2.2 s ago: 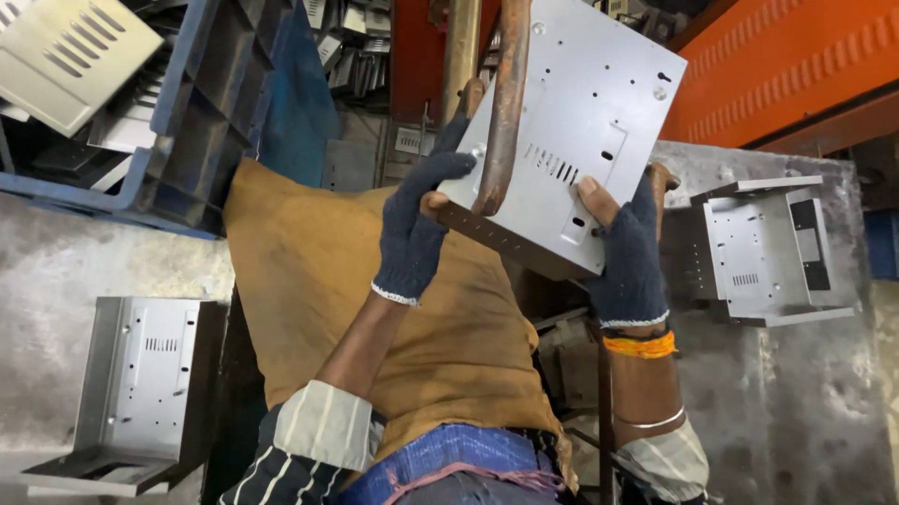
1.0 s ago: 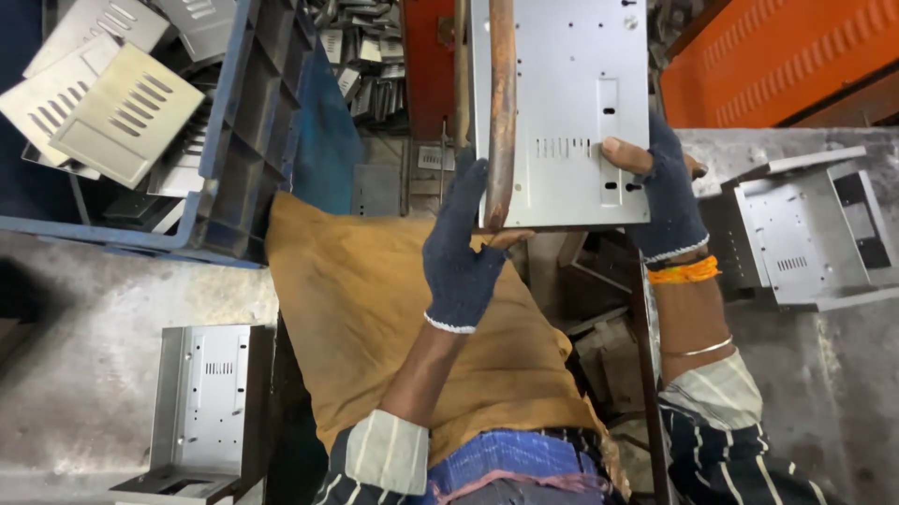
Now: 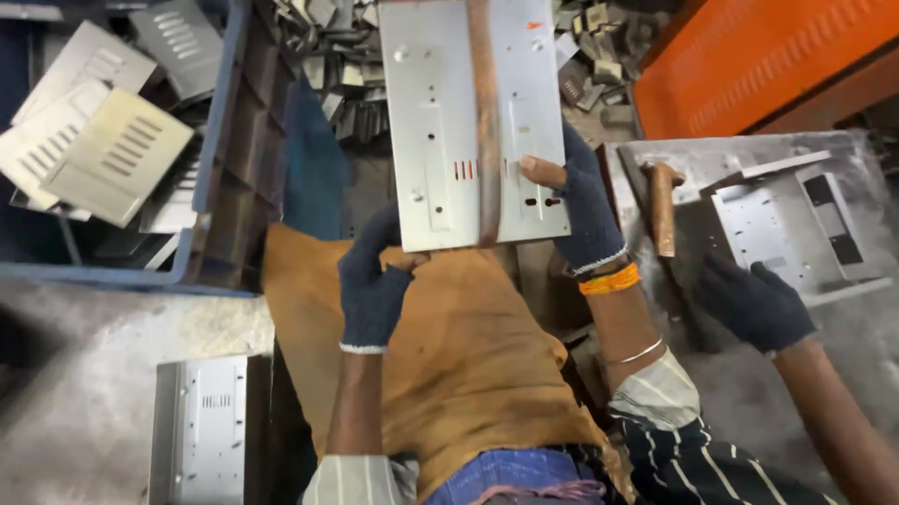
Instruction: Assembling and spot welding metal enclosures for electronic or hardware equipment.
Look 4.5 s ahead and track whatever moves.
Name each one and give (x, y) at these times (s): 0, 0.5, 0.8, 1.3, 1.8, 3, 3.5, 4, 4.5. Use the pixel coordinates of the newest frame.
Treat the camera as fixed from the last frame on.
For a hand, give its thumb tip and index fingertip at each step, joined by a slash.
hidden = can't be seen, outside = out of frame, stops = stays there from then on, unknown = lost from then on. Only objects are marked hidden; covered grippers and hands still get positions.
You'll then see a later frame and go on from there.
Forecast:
metal enclosure with louvered end: (473, 123) (380, 142) (445, 149) (439, 230) (510, 187) (435, 309) (391, 198) (390, 181) (396, 164)
left hand: (412, 247)/(397, 206) (361, 240)/(352, 212) (439, 235)/(375, 207) (449, 213)/(420, 155) (459, 235)/(433, 149) (348, 298)/(371, 320) (441, 171)/(402, 185) (444, 169)/(406, 182) (452, 154)/(421, 163)
right hand: (520, 165)/(514, 112) (476, 168)/(485, 142) (540, 182)/(525, 168) (491, 173)/(512, 202) (505, 189)/(523, 196) (545, 274)/(540, 266) (477, 237)/(498, 153) (478, 237)/(498, 163) (518, 203)/(510, 151)

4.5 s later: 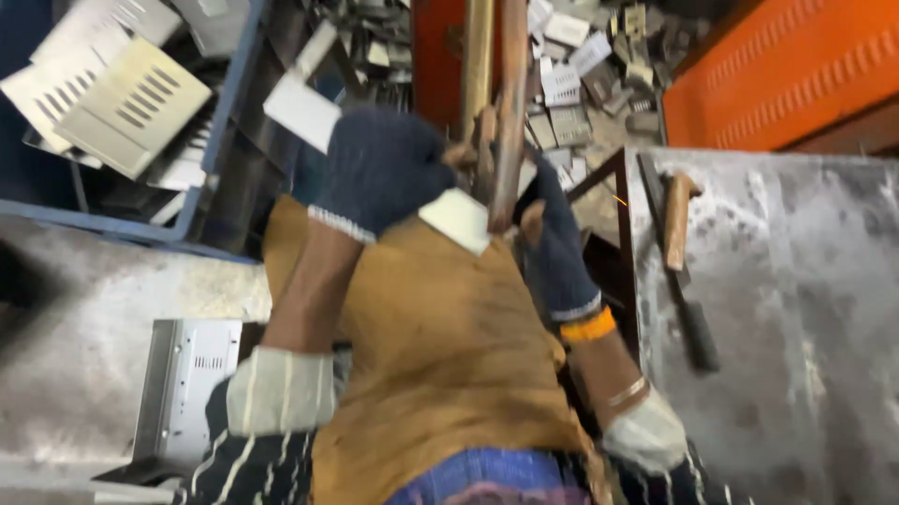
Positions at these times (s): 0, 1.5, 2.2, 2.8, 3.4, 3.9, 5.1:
metal enclosure with louvered end: (400, 168) (798, 248) (765, 270) stops
perforated sheet metal chassis: (185, 386) (185, 386) (179, 426) (117, 440) (274, 329) (223, 256) (534, 229)
louvered metal end panel: (135, 105) (135, 105) (135, 105) (135, 105) (132, 118) (118, 117) (447, 270)
left hand: (464, 156)/(432, 163) (682, 381)/(673, 363) (269, 364)/(238, 359) (172, 430)/(117, 449) (170, 158)/(74, 88) (134, 140)/(102, 131) (418, 246)/(456, 257)
right hand: (528, 212)/(525, 157) (731, 238)/(749, 222) (392, 325)/(359, 299) (244, 394)/(202, 367) (386, 353)/(406, 333) (378, 335)/(420, 316) (541, 282)/(543, 252)

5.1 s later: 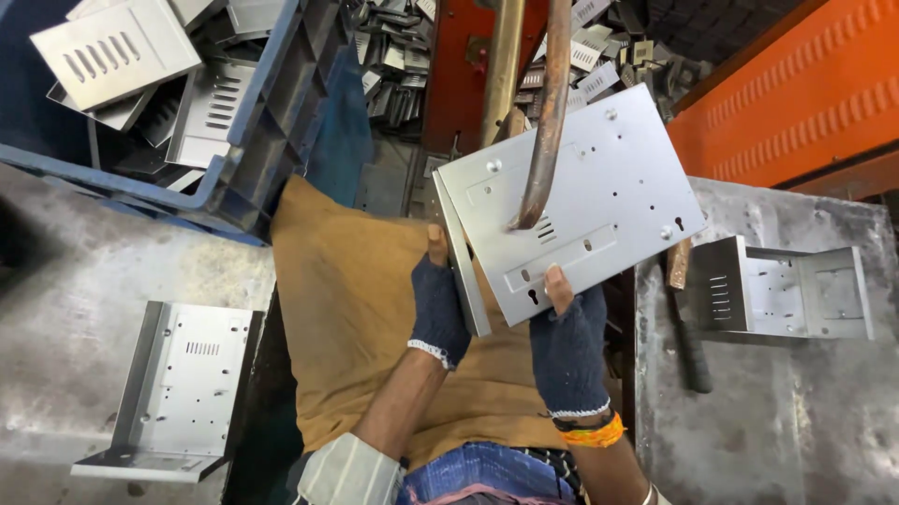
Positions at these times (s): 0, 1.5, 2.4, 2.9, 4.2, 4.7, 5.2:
perforated sheet metal chassis: (569, 203) (575, 95) (624, 166) (646, 138) (611, 102) (577, 113) (534, 119)
louvered metal end panel: (459, 252) (461, 149) (540, 267) (557, 252) hidden hidden (464, 240)
left hand: (432, 226)/(467, 242) (495, 188)/(441, 127) (474, 206)/(486, 166) (497, 205)/(517, 174) (511, 234)/(481, 169) (451, 236)/(437, 174) (404, 222)/(399, 185)
right hand: (556, 270)/(558, 242) (562, 180)/(553, 159) (623, 217)/(614, 182) (623, 196)/(641, 167) (627, 157)/(616, 124) (586, 157)/(580, 124) (554, 152)/(550, 125)

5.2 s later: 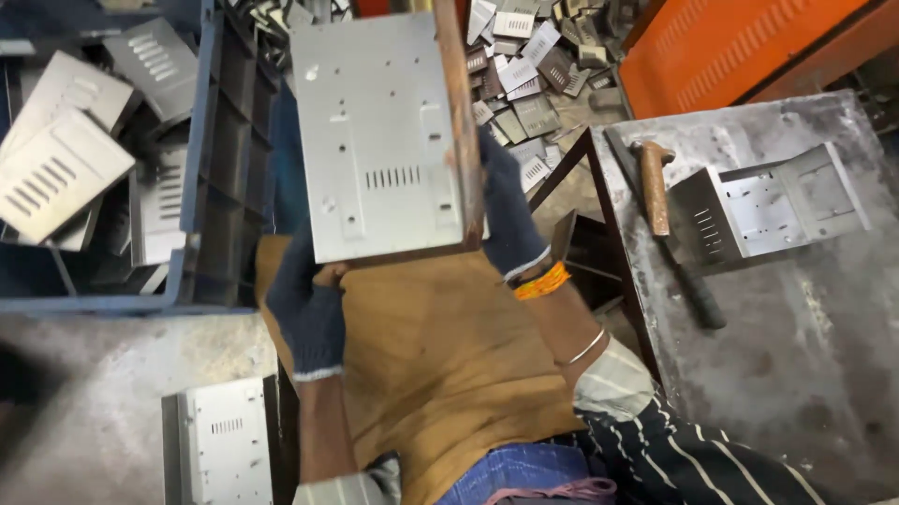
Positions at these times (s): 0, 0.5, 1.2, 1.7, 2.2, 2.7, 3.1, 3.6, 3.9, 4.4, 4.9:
perforated sheet metal chassis: (386, 140) (456, 245) (499, 169) (488, 184) (429, 316) (335, 218) (327, 207) (344, 187) (340, 184) (465, 306) (801, 171)
louvered metal end panel: (400, 258) (410, 230) (419, 210) (413, 213) (432, 308) (465, 203) (468, 199) (476, 186) (477, 175) (554, 281) (860, 226)
left hand: (338, 258)/(321, 224) (408, 218)/(363, 190) (439, 247)/(403, 155) (411, 229)/(400, 158) (339, 307)/(359, 299) (406, 185)/(375, 205) (406, 205)/(384, 203) (416, 194)/(399, 186) (421, 188)/(398, 183) (512, 274)/(494, 300) (754, 327)/(767, 302)
right hand: (461, 147)/(452, 121) (510, 199)/(520, 170) (468, 176)/(505, 198) (464, 175)/(490, 190) (516, 282)/(513, 270) (450, 242)/(466, 155) (450, 247)/(473, 167) (496, 197)/(479, 155) (481, 202)/(484, 152) (574, 278)/(541, 228) outside

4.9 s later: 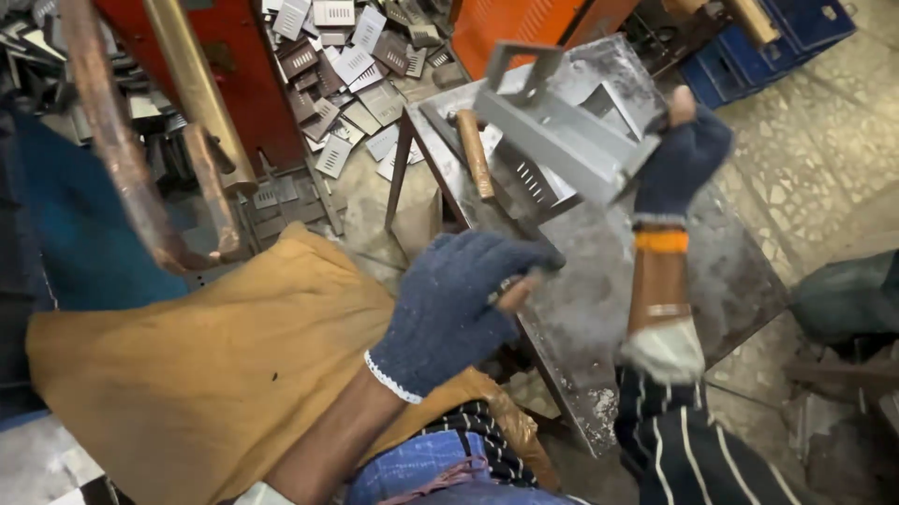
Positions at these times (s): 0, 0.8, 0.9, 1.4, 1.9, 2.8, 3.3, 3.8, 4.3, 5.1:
perforated sheet metal chassis: (565, 126) (498, 174) stops
perforated sheet metal chassis: outside outside outside outside outside (2, 258) (106, 243) (142, 252) (159, 259) (22, 199)
louvered metal end panel: outside outside outside outside outside outside outside (240, 312) (207, 307) (122, 238)
left hand: (538, 295)/(544, 268) (182, 357)/(201, 359) (96, 449)/(96, 436) outside outside outside outside (171, 303)/(238, 292) (137, 279)/(201, 244) (177, 280)/(103, 207)
right hand: (685, 86)/(659, 122) (368, 247)/(360, 246) (274, 339)/(270, 343) outside outside/(99, 488) (309, 260)/(321, 205) (289, 209)/(276, 177) (296, 278)/(310, 234) (291, 276)/(302, 230) (255, 230)/(257, 192)

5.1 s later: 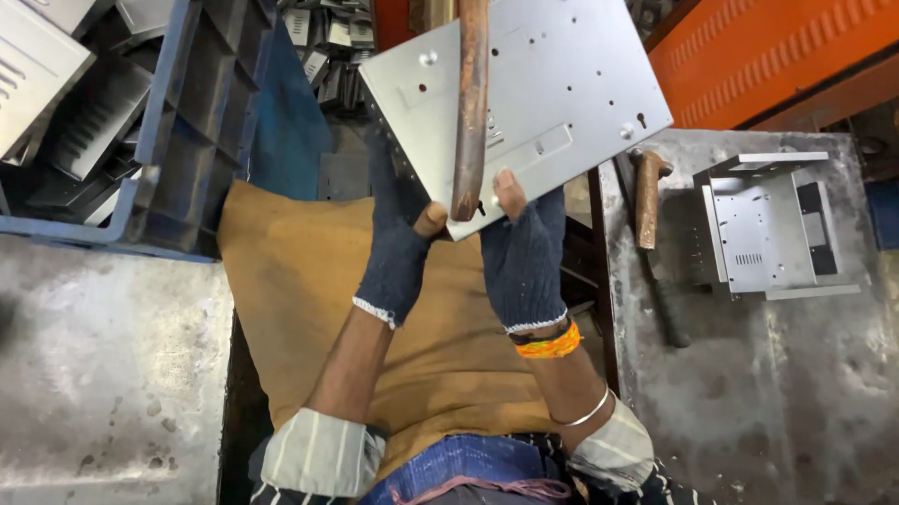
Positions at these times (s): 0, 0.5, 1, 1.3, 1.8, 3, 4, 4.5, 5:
perforated sheet metal chassis: (517, 105) (528, 100) (525, 125) (523, 155) (537, 145) (520, 104) (463, 96) (459, 102) (479, 221)
louvered metal end panel: (400, 154) (409, 142) (409, 197) (486, 268) (503, 250) hidden hidden (443, 234) (426, 198)
left hand: (442, 208)/(381, 123) (451, 200)/(395, 116) (382, 173)/(374, 121) (412, 224)/(422, 172) (426, 204)/(445, 177) (478, 224)/(451, 173) (385, 228)/(379, 198) (370, 216)/(362, 195) (421, 188)/(377, 165)
right hand: (499, 192)/(512, 160) (509, 176)/(531, 138) (525, 200)/(537, 158) (581, 212)/(560, 170) (559, 185)/(580, 152) (570, 133)/(557, 102) (522, 149)/(522, 98) (528, 151)/(522, 103) (548, 198)/(604, 165)

